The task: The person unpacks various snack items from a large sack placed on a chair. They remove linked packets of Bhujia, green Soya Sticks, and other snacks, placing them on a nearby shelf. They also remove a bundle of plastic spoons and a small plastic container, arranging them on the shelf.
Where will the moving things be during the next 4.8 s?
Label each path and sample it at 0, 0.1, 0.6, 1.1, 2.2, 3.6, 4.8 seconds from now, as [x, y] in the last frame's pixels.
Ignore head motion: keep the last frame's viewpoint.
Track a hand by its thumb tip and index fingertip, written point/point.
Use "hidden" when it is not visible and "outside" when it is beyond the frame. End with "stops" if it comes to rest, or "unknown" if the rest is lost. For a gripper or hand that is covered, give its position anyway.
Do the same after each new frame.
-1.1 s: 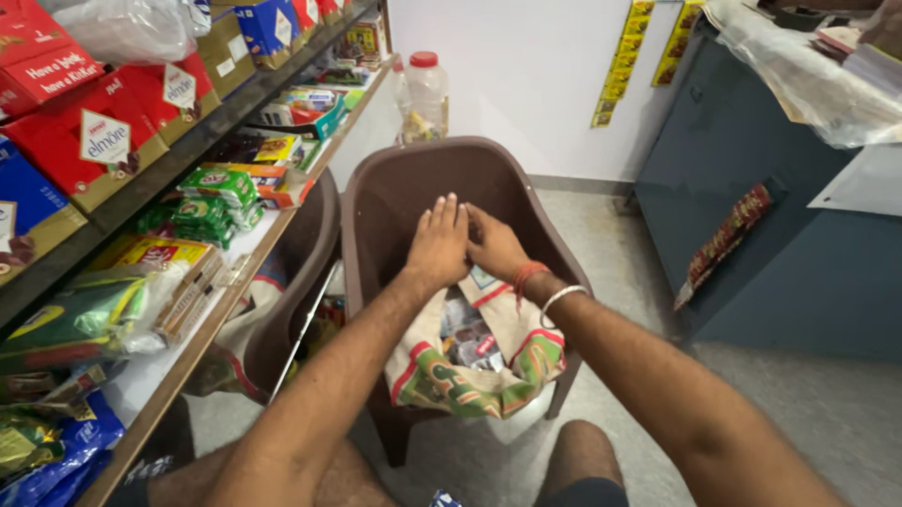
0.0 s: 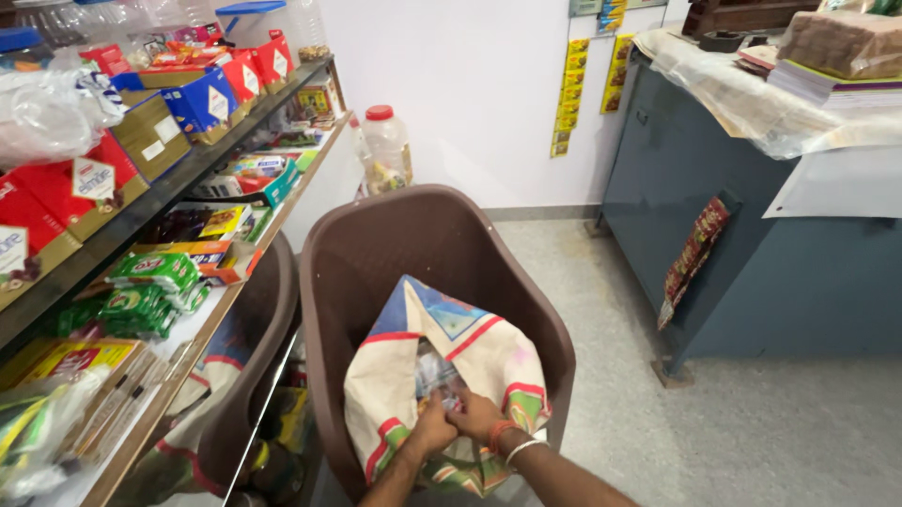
clear plastic pack of small round containers with red label: [441, 386] [443, 386] [448, 395] [441, 392] [422, 298] [248, 225] [210, 206]
left hand: [473, 419]/[445, 383] [474, 421]/[440, 386] [459, 426]/[456, 415] [451, 410]/[431, 399] [401, 299]/[378, 291] [253, 247]/[230, 206] [220, 227]/[203, 192]
right hand: [442, 411]/[449, 386] [446, 413]/[455, 389] [461, 423]/[482, 384] [452, 415]/[463, 394] [444, 291]/[446, 288] [307, 241]/[315, 202] [278, 220]/[285, 185]

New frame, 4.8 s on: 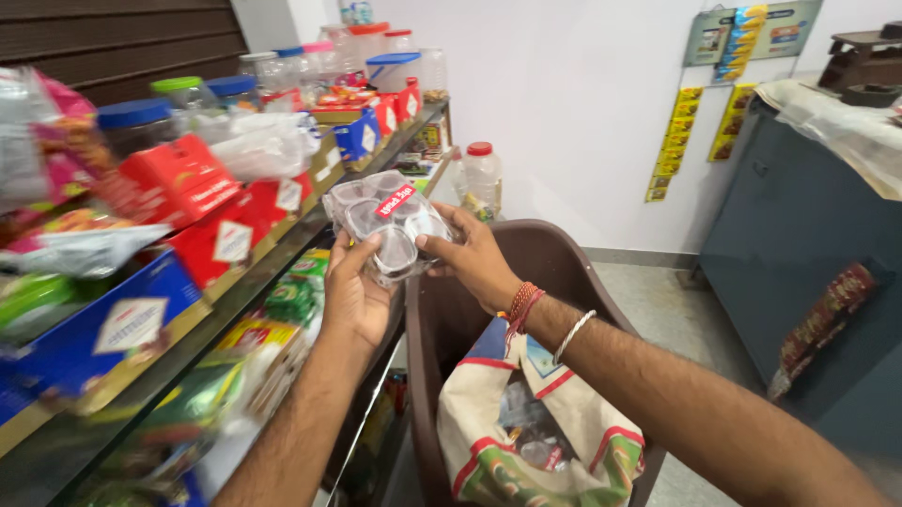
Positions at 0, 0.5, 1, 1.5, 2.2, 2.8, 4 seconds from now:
clear plastic pack of small round containers with red label: [385, 223] [436, 114] [386, 29] [336, 112] [329, 99] [329, 99] hidden
left hand: [377, 239]/[362, 209] [421, 149]/[408, 132] [378, 86]/[365, 81] [356, 148]/[334, 148] [380, 155]/[355, 144] [501, 177]/[481, 153] [542, 336]/[512, 307]
right hand: [421, 239]/[424, 208] [463, 149]/[463, 133] [431, 75]/[424, 71] [376, 138]/[373, 134] [383, 140]/[391, 127] [497, 166]/[482, 156] [544, 323]/[523, 303]

